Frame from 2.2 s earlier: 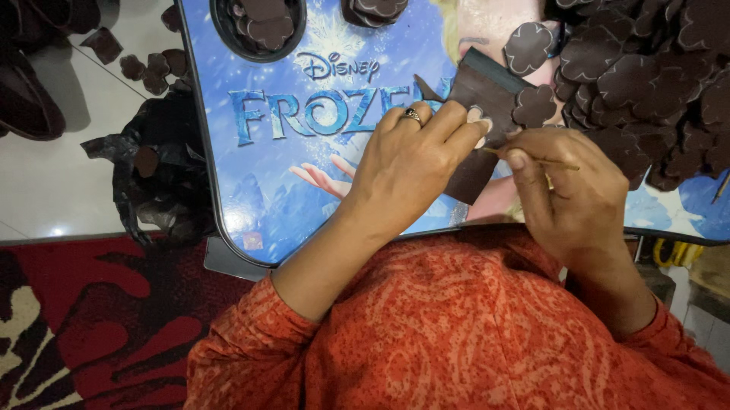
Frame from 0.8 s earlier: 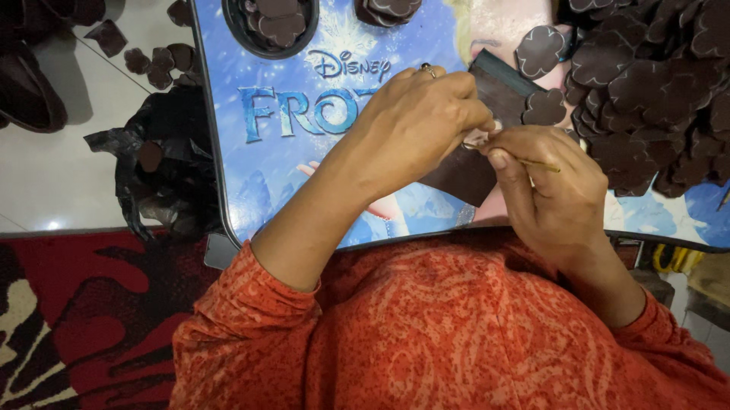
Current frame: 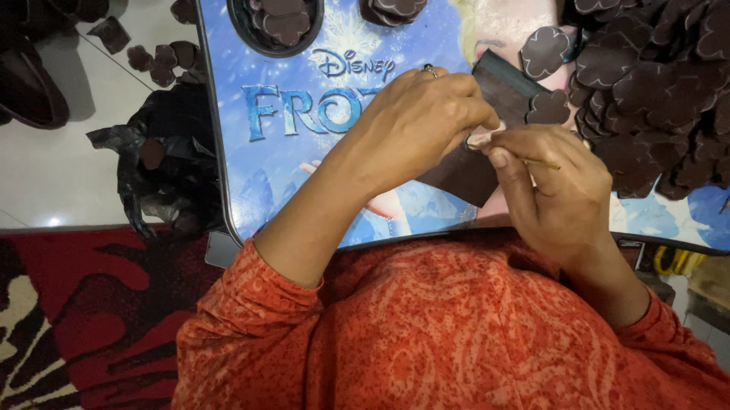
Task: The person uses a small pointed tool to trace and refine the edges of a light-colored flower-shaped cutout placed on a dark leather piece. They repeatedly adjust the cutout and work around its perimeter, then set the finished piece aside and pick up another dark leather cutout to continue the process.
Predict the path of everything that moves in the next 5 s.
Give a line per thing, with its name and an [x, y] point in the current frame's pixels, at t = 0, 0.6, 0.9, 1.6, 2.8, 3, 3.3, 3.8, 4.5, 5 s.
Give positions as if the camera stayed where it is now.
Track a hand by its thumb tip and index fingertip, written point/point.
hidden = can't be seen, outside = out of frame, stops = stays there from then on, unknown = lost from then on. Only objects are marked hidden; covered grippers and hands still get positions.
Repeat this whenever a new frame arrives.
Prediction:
thin yellow pointed tool: [533, 162] [528, 157] [550, 134] [504, 114] [465, 121] [487, 130] [500, 127] [523, 123] [523, 115] [612, 118]
light flower-shaped template: [485, 136] [483, 134] [480, 122] [441, 61] [430, 69] [433, 65] [444, 96] [490, 129] [484, 112] [481, 112]
dark leather flower cutout: hidden hidden [468, 128] [469, 126] [456, 134] [534, 131] [678, 125] hidden hidden hidden
dark leather flower cutout: [547, 109] [547, 109] [547, 109] [547, 109] [547, 109] [547, 109] [547, 109] [537, 99] [536, 92] [566, 116]
left hand: [474, 132]/[489, 123] [474, 132]/[487, 123] [479, 145]/[484, 99] [450, 73]/[452, 57] [433, 76]/[433, 61] [428, 73]/[436, 56] [440, 105]/[447, 86] [478, 136]/[481, 118] [477, 119]/[472, 102] [473, 114]/[471, 97]
right hand: [491, 145]/[494, 143] [520, 153]/[520, 153] [577, 131]/[555, 124] [480, 139]/[500, 102] [453, 146]/[474, 117] [473, 140]/[481, 121] [704, 122]/[723, 106] [505, 138]/[524, 101] [521, 121]/[533, 98] [588, 102]/[580, 100]

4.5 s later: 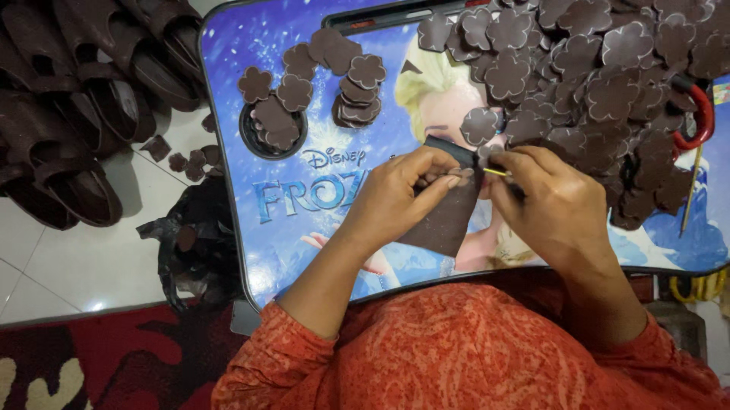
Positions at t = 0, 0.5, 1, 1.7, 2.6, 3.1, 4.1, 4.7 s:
thin yellow pointed tool: [496, 172] [571, 167] [537, 181] [491, 200] [457, 215] [535, 192] [725, 137] [678, 120]
light flower-shaped template: [456, 177] [455, 176] [455, 176] [476, 194] [467, 192] stops
dark leather flower cutout: [493, 157] [521, 174] [688, 123] hidden hidden [662, 131] [680, 133] [658, 129]
dark leather flower cutout: [366, 71] [366, 71] [366, 71] [366, 71] [361, 74] [383, 124] [430, 225] [433, 220]
left hand: [455, 181]/[449, 167] [450, 177]/[448, 163] [450, 180]/[449, 164] [462, 198]/[468, 180] [364, 87]/[357, 77] [340, 74]/[335, 71] [421, 224]/[417, 216] [424, 218]/[421, 209]
right hand: [496, 177]/[501, 158] [547, 156]/[540, 155] outside/[715, 136] [474, 204]/[479, 180] [454, 218]/[450, 196] [616, 144]/[644, 125] [691, 132]/[672, 136] [691, 137]/[681, 122]

